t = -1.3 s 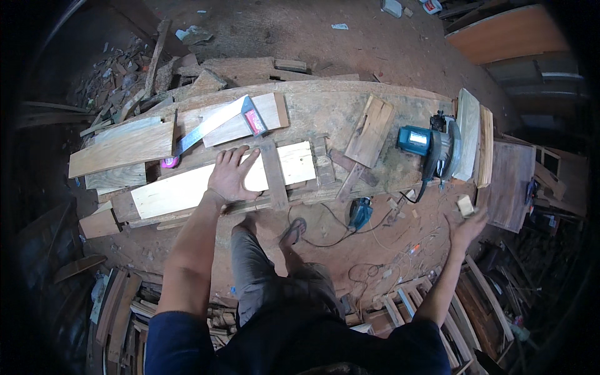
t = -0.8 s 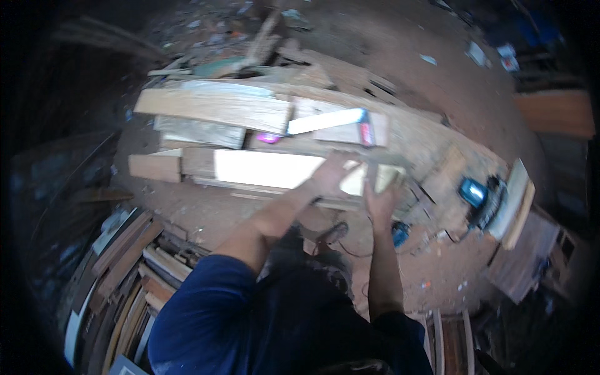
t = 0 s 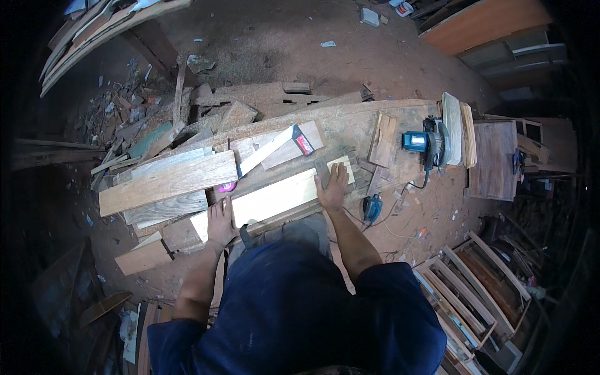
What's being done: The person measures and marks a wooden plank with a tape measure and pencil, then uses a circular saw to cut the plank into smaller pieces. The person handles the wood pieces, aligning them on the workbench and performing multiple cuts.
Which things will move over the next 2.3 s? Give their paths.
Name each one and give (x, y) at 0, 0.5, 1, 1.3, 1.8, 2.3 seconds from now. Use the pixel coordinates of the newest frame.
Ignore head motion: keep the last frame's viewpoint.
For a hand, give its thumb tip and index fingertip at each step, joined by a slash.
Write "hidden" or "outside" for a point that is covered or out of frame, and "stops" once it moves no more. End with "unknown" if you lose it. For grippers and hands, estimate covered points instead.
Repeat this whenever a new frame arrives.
long pale wooden plank: (274, 199) (267, 203) (225, 229) (207, 234) (247, 189) (317, 74)
left hand: (241, 227)/(227, 195) (238, 234)/(221, 203) (199, 261)/(178, 236) (190, 275)/(167, 254) (226, 248)/(189, 232) (237, 221)/(226, 209)
right hand: (317, 177)/(337, 162) (318, 179)/(350, 157) (319, 175)/(337, 161) (281, 188)/(293, 169) (290, 165)/(284, 155) (340, 118)/(340, 100)

